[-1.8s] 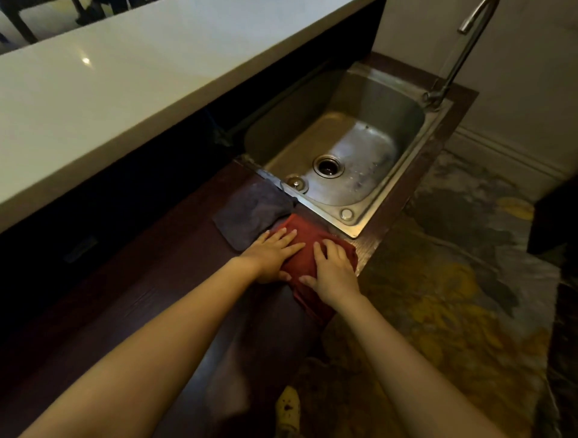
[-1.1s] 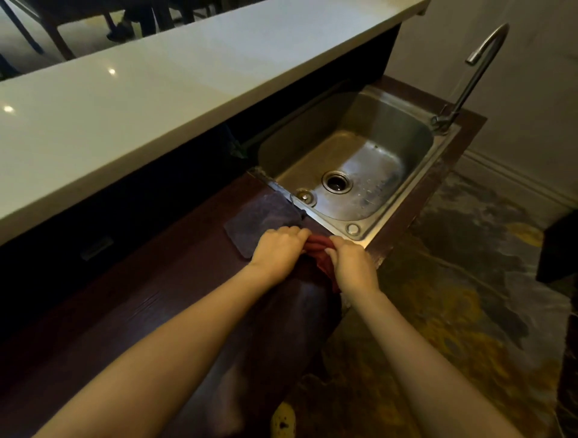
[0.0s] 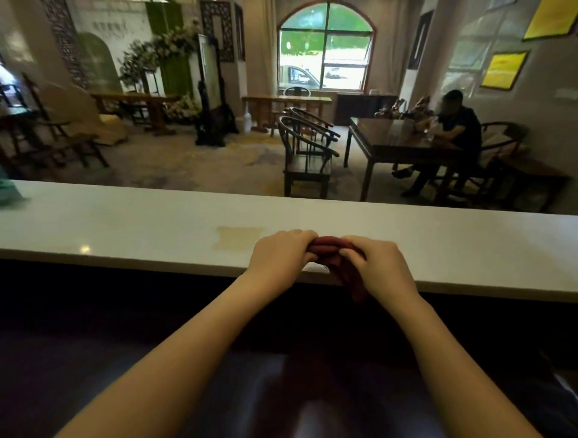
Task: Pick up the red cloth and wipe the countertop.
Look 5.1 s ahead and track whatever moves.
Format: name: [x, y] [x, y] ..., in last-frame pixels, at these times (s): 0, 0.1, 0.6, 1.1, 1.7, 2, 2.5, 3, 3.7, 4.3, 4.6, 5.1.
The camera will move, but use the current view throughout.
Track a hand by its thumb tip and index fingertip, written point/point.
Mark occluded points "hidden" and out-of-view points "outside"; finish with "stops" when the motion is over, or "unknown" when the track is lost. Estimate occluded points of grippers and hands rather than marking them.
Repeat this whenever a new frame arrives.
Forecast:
red cloth: [334, 255] [325, 245] [330, 247] [321, 245] [291, 242] [241, 236] [227, 226] [235, 221] [201, 220] [278, 250] [291, 233] [213, 233]
left hand: [318, 249]/[320, 240] [308, 236]/[309, 230] [323, 251]/[323, 242] [246, 240]/[243, 211] [198, 234]/[194, 221] [198, 234]/[194, 221] [198, 235]/[195, 220] [189, 238]/[177, 220] [185, 238]/[167, 221] stops
right hand: [339, 247]/[332, 238] [330, 233]/[324, 225] [337, 239]/[331, 237] [305, 245]/[314, 233] [278, 240]/[285, 227] [232, 236]/[236, 224] [213, 233]/[207, 218] [216, 220]/[220, 210] [175, 223]/[176, 213] [263, 254]/[261, 239] [271, 230]/[275, 219] [191, 234]/[196, 218]

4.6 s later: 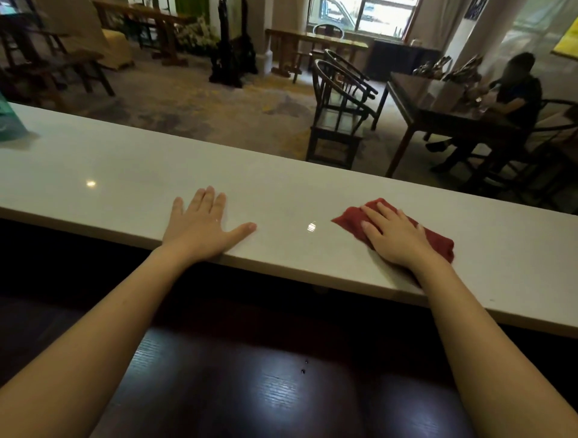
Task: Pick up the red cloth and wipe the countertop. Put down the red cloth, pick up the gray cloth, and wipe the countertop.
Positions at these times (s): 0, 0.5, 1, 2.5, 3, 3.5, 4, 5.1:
red cloth: [393, 231] [294, 220] [302, 223] outside outside outside outside outside
left hand: [252, 225]/[223, 190] [253, 223]/[222, 189] [306, 247]/[316, 210] outside outside outside outside outside
right hand: [361, 221]/[360, 204] [263, 218]/[264, 193] [307, 244]/[305, 227] outside outside outside outside outside

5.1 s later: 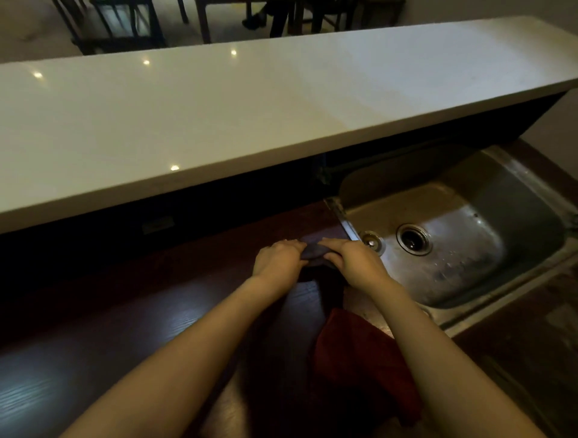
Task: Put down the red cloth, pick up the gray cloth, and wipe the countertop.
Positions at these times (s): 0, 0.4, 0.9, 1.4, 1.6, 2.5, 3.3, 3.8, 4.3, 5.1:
gray cloth: [313, 254] [233, 248] outside outside outside outside outside outside outside outside
left hand: [309, 255]/[306, 239] [222, 255]/[227, 240] outside outside outside outside outside outside outside outside
right hand: [326, 253]/[317, 238] [250, 250]/[228, 233] outside outside outside outside outside outside outside outside

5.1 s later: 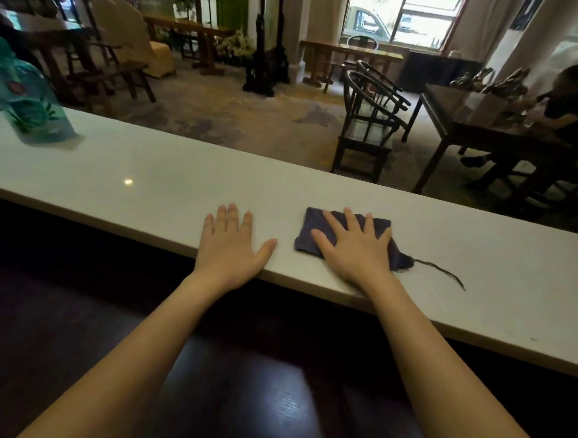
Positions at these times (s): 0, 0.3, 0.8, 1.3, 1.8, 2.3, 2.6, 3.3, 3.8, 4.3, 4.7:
gray cloth: [349, 238] [332, 256] [355, 247] [330, 233] [296, 219] [347, 232] [403, 269] [299, 202] [304, 228] [320, 250] [380, 291]
left hand: [271, 237]/[247, 206] [271, 239]/[247, 207] [270, 238]/[246, 207] [269, 238]/[246, 207] [268, 239]/[245, 207] [278, 244]/[248, 208] [280, 244]/[246, 208] [279, 244]/[247, 206] [288, 255]/[247, 207] [288, 269]/[255, 207] [371, 313]/[380, 256]
right hand: [314, 229]/[324, 207] [300, 250]/[307, 222] [322, 232]/[336, 212] [298, 222]/[315, 202] [262, 211]/[275, 192] [317, 224]/[326, 204] [369, 255]/[374, 231] [272, 195]/[282, 178] [274, 224]/[280, 203] [287, 249]/[296, 222] [375, 311]/[373, 260]

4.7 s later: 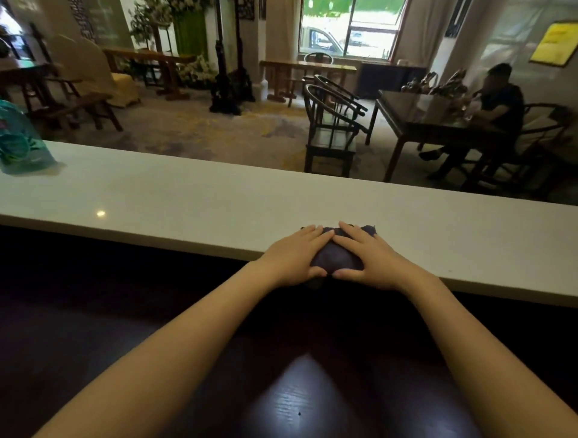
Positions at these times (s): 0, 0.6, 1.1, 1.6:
gray cloth: [334, 253] outside outside outside
left hand: [328, 270]/[331, 226] [559, 343]/[550, 326] outside outside
right hand: [332, 268]/[327, 230] outside outside outside

